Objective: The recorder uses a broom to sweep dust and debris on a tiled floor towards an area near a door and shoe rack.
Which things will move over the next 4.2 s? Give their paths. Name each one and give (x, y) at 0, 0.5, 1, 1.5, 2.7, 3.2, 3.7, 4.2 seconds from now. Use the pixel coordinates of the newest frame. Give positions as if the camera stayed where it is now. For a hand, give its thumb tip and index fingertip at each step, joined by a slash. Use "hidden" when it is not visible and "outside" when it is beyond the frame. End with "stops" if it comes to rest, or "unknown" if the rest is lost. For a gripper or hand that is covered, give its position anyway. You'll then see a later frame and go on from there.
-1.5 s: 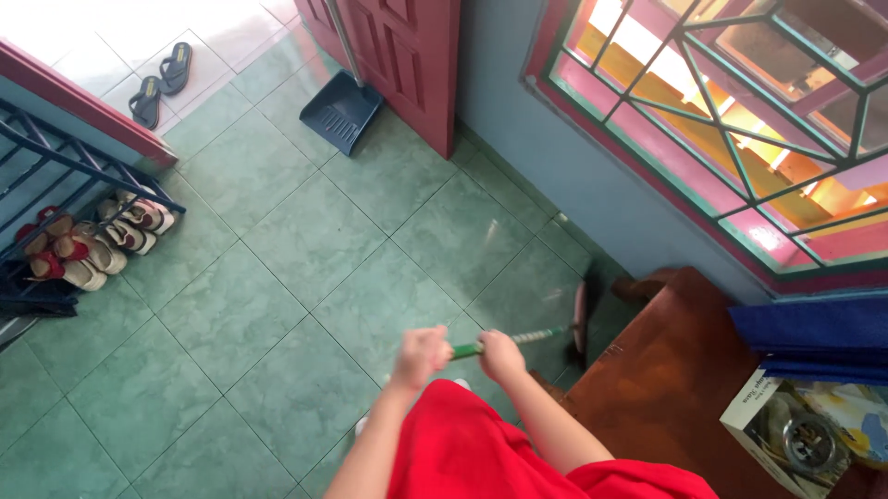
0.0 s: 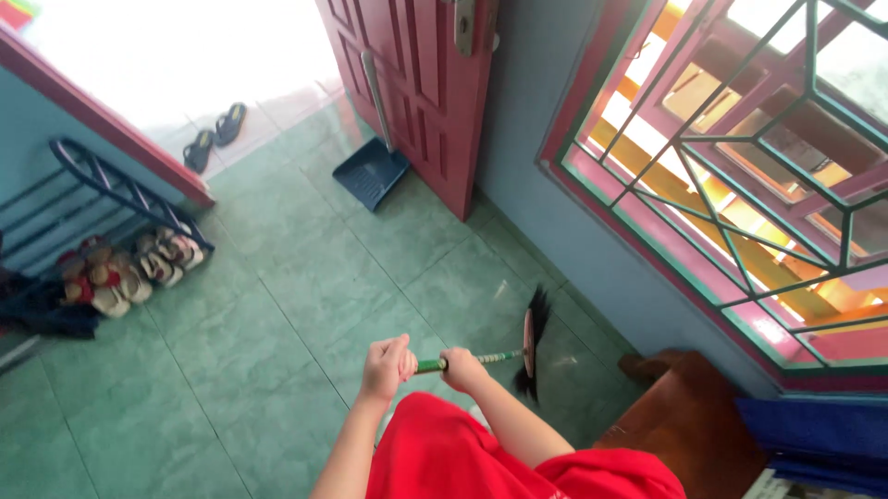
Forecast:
broom with green handle and pink head: (497, 358) (479, 365) (405, 364) (530, 331) (470, 317) (373, 329) (438, 276) (371, 274)
left hand: (402, 334)/(394, 368) (379, 374)/(384, 410) (358, 415)/(373, 455) (467, 356)/(477, 383) (402, 345)/(409, 372) (260, 387)/(274, 419) (386, 309)/(398, 333) (297, 314)/(318, 338)
right hand: (444, 371)/(444, 367) (429, 395)/(427, 393) (383, 408)/(381, 402) (504, 362)/(497, 357) (451, 356)/(445, 350) (352, 371)/(348, 372) (424, 319)/(422, 317) (361, 327)/(358, 328)

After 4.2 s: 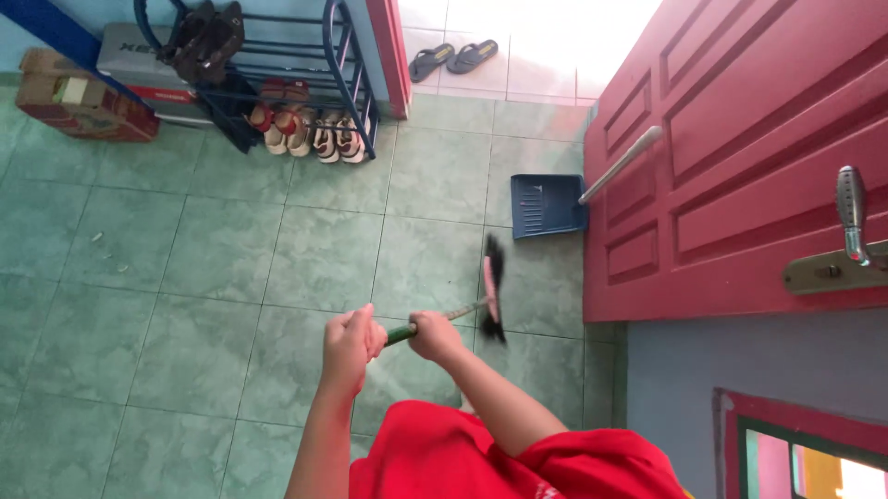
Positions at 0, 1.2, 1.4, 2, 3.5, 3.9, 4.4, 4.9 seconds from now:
broom with green handle and pink head: (461, 312) (513, 330) (532, 362) (427, 366) (332, 426) (284, 452) (218, 498) outside
left hand: (364, 305)/(358, 344) (409, 317)/(408, 352) (447, 342)/(442, 371) (332, 384)/(324, 426) outside outside outside outside
right hand: (416, 333)/(414, 330) (461, 347)/(460, 342) (483, 371)/(479, 368) (390, 378)/(389, 373) (311, 460)/(315, 458) (279, 498)/(285, 493) outside outside

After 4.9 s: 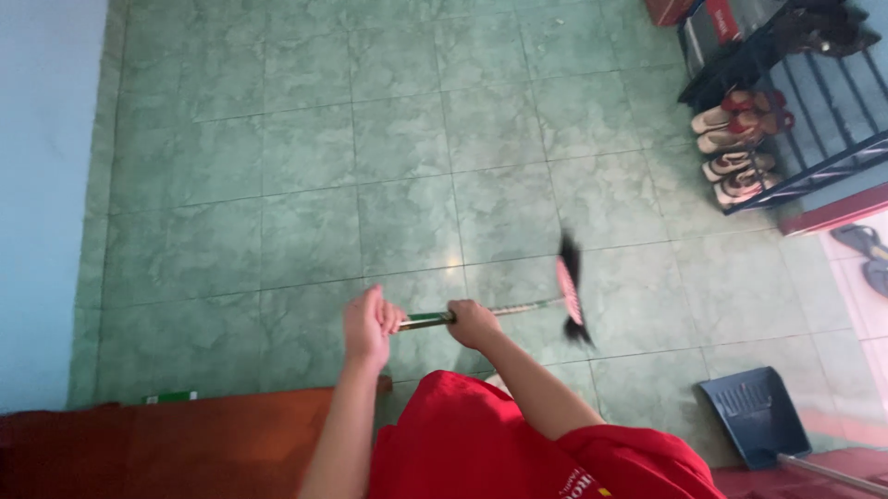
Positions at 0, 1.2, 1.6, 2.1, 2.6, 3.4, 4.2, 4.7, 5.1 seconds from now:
broom with green handle and pink head: (513, 308) (463, 274) (427, 243) (475, 294) (419, 268) (439, 301) (439, 308) (383, 248) (443, 280)
left hand: (375, 288)/(373, 319) (378, 221)/(367, 246) (364, 189)/(349, 213) (412, 246)/(398, 266) (337, 208)/(319, 227) (373, 271)/(356, 288) (376, 288)/(359, 304) (304, 218)/(286, 239) (382, 260)/(368, 274)
right hand: (453, 321)/(454, 318) (423, 280)/(425, 274) (392, 252)/(393, 243) (440, 302)/(437, 297) (382, 276)/(381, 269) (404, 314)/(404, 309) (404, 323)/(404, 320) (347, 273)/(347, 266) (404, 300)/(408, 295)

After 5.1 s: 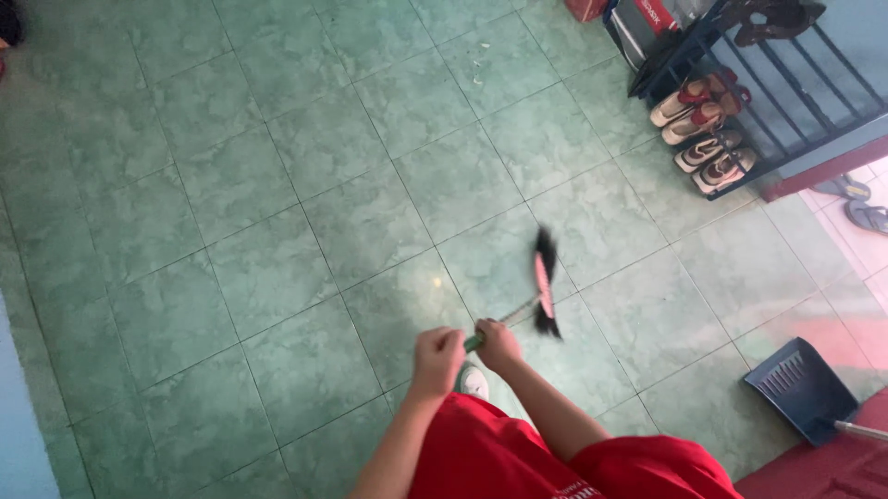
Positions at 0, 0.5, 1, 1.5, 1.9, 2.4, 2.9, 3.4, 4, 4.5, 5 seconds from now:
broom with green handle and pink head: (516, 313) (452, 295) (467, 305) (391, 272) (390, 270) (447, 272) (366, 196) (434, 177) (312, 107) (335, 106) (302, 90)
left hand: (456, 333)/(451, 356) (376, 311)/(376, 341) (400, 310)/(393, 334) (304, 264)/(297, 293) (326, 271)/(320, 299) (369, 270)/(360, 290) (284, 179)/(280, 205) (352, 159)/(345, 180) (221, 69)/(212, 92) (232, 67)/(225, 85) (211, 54)/(203, 76)
right hand: (476, 340)/(477, 333) (416, 322)/(414, 316) (432, 324)/(432, 319) (365, 296)/(362, 290) (369, 295)/(367, 289) (417, 294)/(415, 290) (339, 230)/(338, 226) (402, 212)/(401, 207) (291, 150)/(289, 146) (312, 142)/(312, 139) (281, 131)/(281, 128)

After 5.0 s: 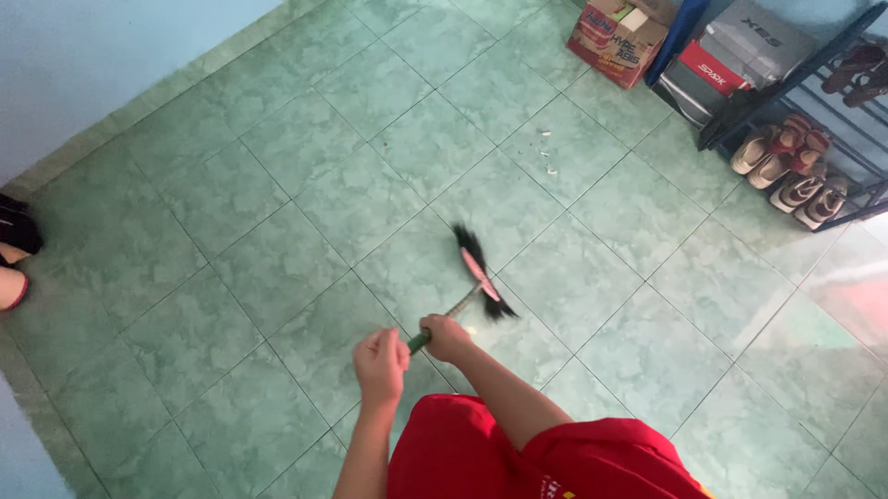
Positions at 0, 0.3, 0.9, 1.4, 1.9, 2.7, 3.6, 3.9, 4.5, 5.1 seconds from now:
broom with green handle and pink head: (459, 306) (518, 284) (448, 236) (517, 244) (486, 223) (523, 147) (499, 97) (454, 53) (527, 97) (485, 63)
left hand: (393, 330)/(397, 359) (470, 310)/(469, 333) (396, 249)/(401, 277) (468, 250)/(468, 272) (432, 221)/(434, 248) (443, 115)/(434, 134) (420, 43)/(409, 60) (389, 5)/(378, 24) (461, 56)/(450, 70) outside/(419, 15)
right hand: (428, 338)/(426, 335) (486, 321)/(484, 315) (422, 277)/(420, 272) (482, 281)/(482, 275) (449, 263)/(447, 260) (474, 183)/(474, 179) (454, 131)/(454, 127) (414, 99)/(413, 96) (480, 135)/(480, 130) (443, 103)/(441, 98)

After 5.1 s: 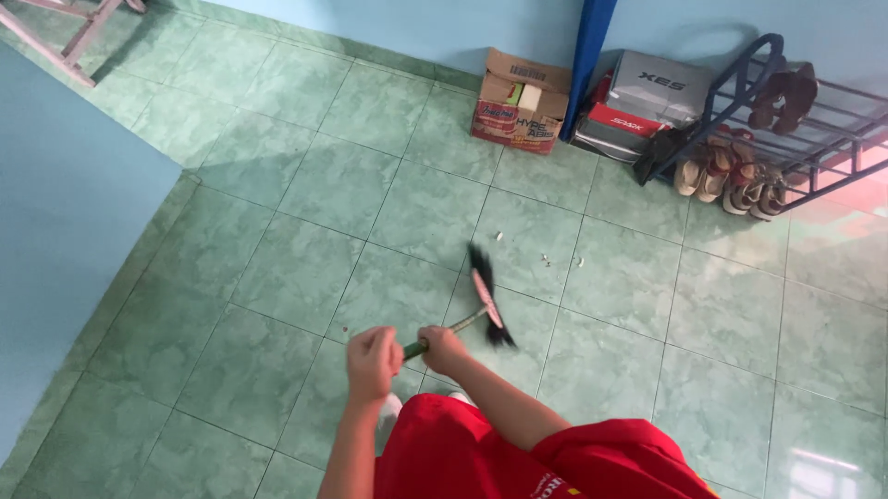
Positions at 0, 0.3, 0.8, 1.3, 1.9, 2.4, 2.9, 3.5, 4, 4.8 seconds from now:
broom with green handle and pink head: (463, 323) (516, 332) (424, 285) (406, 258) (348, 241) (435, 230) (406, 180) (480, 184) (460, 148) (498, 120)
left hand: (388, 329)/(385, 359) (449, 331)/(443, 354) (329, 274)/(322, 304) (354, 239)/(348, 262) (274, 223)/(270, 248) (380, 215)/(373, 234) (332, 140)/(323, 162) (427, 146)/(411, 160) (397, 97)/(382, 114) (448, 59)/(436, 71)
right hand: (427, 349)/(424, 344) (479, 350)/(473, 343) (394, 308)/(389, 304) (388, 277)/(385, 271) (336, 274)/(330, 268) (415, 255)/(412, 248) (377, 212)/(375, 209) (448, 214)/(448, 208) (424, 179)/(422, 174) (470, 148)/(467, 144)

